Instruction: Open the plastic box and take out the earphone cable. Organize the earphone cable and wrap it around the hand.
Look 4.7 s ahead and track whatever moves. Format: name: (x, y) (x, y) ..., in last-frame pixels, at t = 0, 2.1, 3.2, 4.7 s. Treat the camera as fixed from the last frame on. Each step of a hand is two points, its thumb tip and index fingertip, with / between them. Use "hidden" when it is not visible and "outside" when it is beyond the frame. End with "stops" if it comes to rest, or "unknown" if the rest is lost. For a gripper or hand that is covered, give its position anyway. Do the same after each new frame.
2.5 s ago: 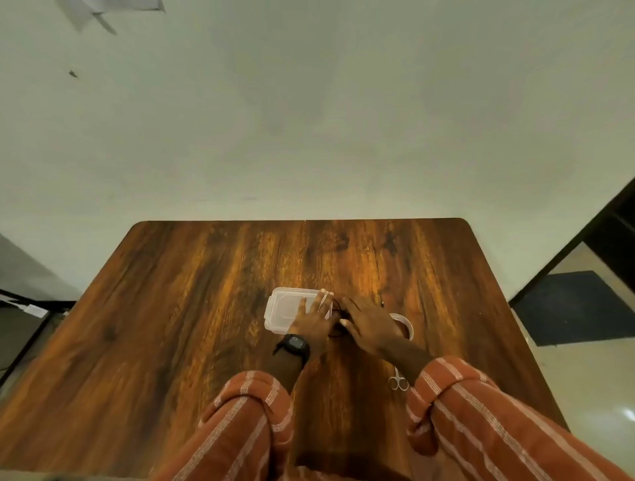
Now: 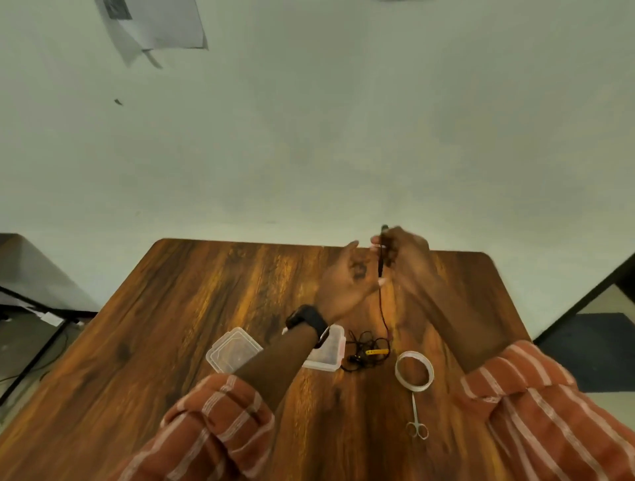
black earphone cable with yellow tag: (371, 342) (345, 142) (418, 190) (363, 166)
right hand: (386, 222)/(374, 232) (464, 251)/(471, 268) (403, 66)/(387, 104) (376, 179)/(360, 201)

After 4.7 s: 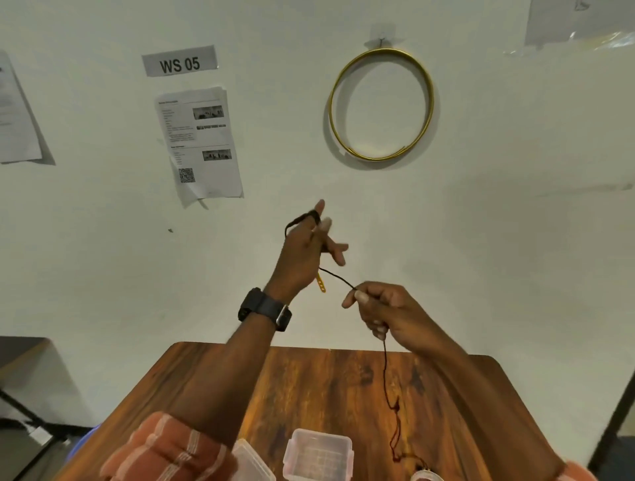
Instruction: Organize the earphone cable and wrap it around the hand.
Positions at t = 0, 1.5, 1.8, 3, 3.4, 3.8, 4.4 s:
black earphone cable with yellow tag: (347, 285) (345, 286) (339, 281) (343, 351) (347, 344) (359, 438) outside
left hand: (326, 220)/(327, 208) (340, 276)/(354, 275) (323, 254)/(361, 253) (334, 321)/(341, 338) (334, 337)/(340, 332) (346, 427)/(353, 426) outside
right hand: (356, 294)/(346, 309) (366, 270)/(360, 284) (351, 287)/(346, 299) (345, 327)/(343, 344) (361, 341)/(357, 334) (370, 439)/(372, 431) outside

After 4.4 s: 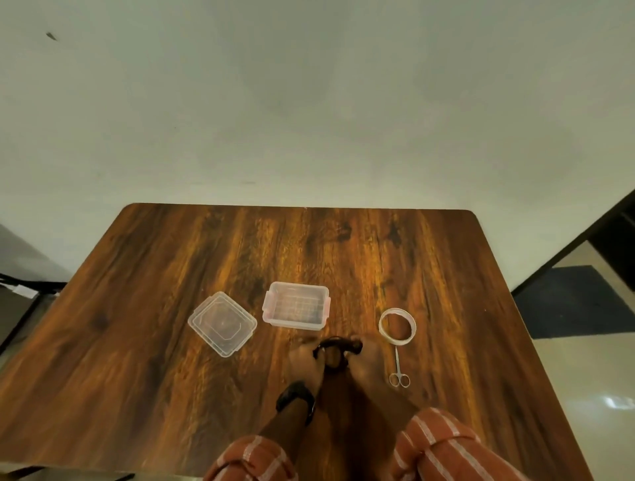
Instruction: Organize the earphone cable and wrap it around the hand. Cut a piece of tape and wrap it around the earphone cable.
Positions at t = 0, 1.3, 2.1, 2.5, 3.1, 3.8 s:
roll of white tape: (397, 326) (354, 272) (349, 292) (336, 293) (343, 291) (334, 271)
small metal scissors: (399, 372) (399, 372) (399, 372) (399, 368) (400, 376) (393, 264)
left hand: (321, 346)/(324, 346) (338, 268)/(341, 258) (324, 258)/(321, 245) (316, 267)/(314, 251) (317, 262)/(316, 252) (323, 233)/(323, 229)
right hand: (350, 352)/(347, 342) (354, 282)/(355, 272) (351, 271)/(353, 274) (390, 379)/(395, 370) (392, 363)/(399, 380) (396, 253)/(370, 250)

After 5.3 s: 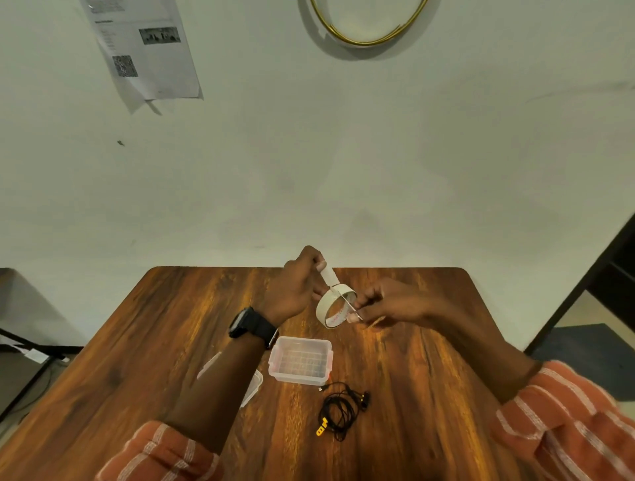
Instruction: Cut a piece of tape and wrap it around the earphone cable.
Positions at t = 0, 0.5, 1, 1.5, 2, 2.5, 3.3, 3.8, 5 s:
black earphone cable with yellow tag: (340, 411) (340, 411) (340, 411) (340, 411) (340, 411) (340, 411) (340, 411) (344, 408) (352, 344)
roll of white tape: (336, 306) (363, 348) (367, 352) (372, 342) (385, 352) (397, 370) (395, 374) stops
small metal scissors: (355, 310) (394, 373) (425, 426) stops
small piece of white tape: (328, 275) (357, 319) (363, 324) (366, 305) (317, 307) (349, 323) (384, 350) (398, 400) (383, 318)
left hand: (322, 277)/(323, 268) (348, 315)/(350, 316) (359, 317)/(360, 318) (359, 296)/(360, 300) (309, 303)/(313, 303) (343, 324)/(340, 319) (340, 386)/(343, 386) (319, 448)/(331, 427) (354, 323)/(356, 330)

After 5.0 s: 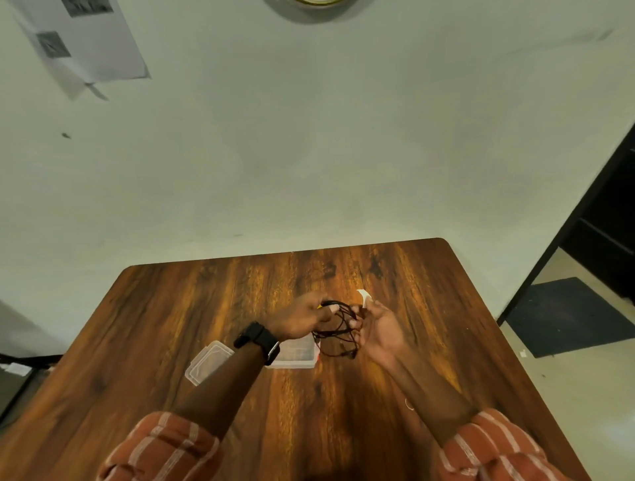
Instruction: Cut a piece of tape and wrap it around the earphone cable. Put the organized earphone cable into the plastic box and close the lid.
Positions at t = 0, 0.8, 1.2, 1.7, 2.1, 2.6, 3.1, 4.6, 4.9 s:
clear plastic box with red latches: (295, 351) (295, 351) (295, 351) (295, 351) (295, 351) (295, 351) (295, 351) (305, 354) (310, 356)
black earphone cable with yellow tag: (335, 326) (320, 312) (318, 311) (313, 320) (307, 331) (273, 307) (282, 333) (306, 355) (301, 362)
small piece of white tape: (364, 297) (338, 288) (332, 286) (323, 294) (302, 305) (260, 293) (279, 319) (307, 337) (307, 337)
left hand: (335, 305)/(338, 313) (327, 274)/(329, 277) (321, 272)/(326, 277) (310, 284)/(313, 295) (302, 283)/(305, 288) (265, 290)/(273, 289) (276, 328)/(280, 321) (283, 353)/(280, 349) (285, 354)/(282, 355)
right hand: (364, 299)/(357, 303) (334, 294)/(335, 295) (330, 286)/(316, 288) (325, 294)/(311, 297) (307, 297)/(307, 304) (273, 285)/(269, 294) (295, 321)/(291, 327) (329, 348)/(328, 335) (301, 372)/(299, 352)

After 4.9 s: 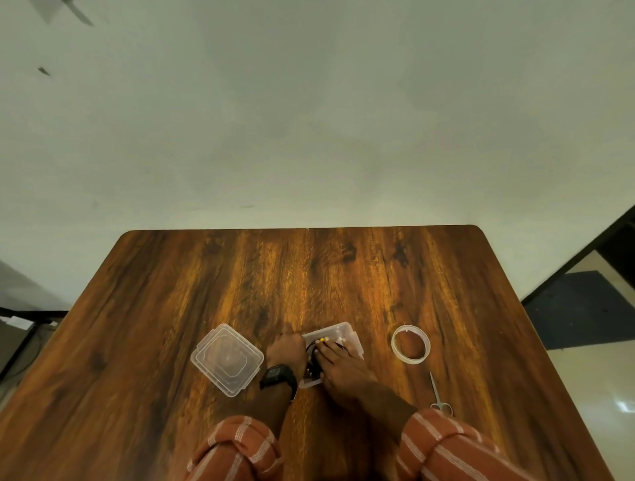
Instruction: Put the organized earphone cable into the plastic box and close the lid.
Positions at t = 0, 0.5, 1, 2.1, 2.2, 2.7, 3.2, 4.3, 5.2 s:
clear plastic lid: (227, 359) (226, 354) (245, 331) (325, 351) (325, 351) (325, 349) stops
roll of white tape: (411, 344) (411, 344) (411, 344) (411, 344) (411, 344) (411, 344) (411, 344) (317, 347) (317, 347)
left hand: (300, 347)/(297, 347) (261, 383)/(252, 367) (252, 353)/(244, 352) (293, 360)/(291, 356) (292, 364)/(295, 367) (291, 364)/(292, 366) (292, 350)/(295, 362) (283, 357)/(293, 351) (286, 349)/(294, 363)
right hand: (320, 373)/(317, 347) (314, 375)/(315, 347) (313, 381)/(314, 347) (360, 359)/(361, 349) (363, 357)/(362, 346) (361, 360)/(362, 346) (361, 351)/(358, 340) (323, 366)/(316, 351) unknown

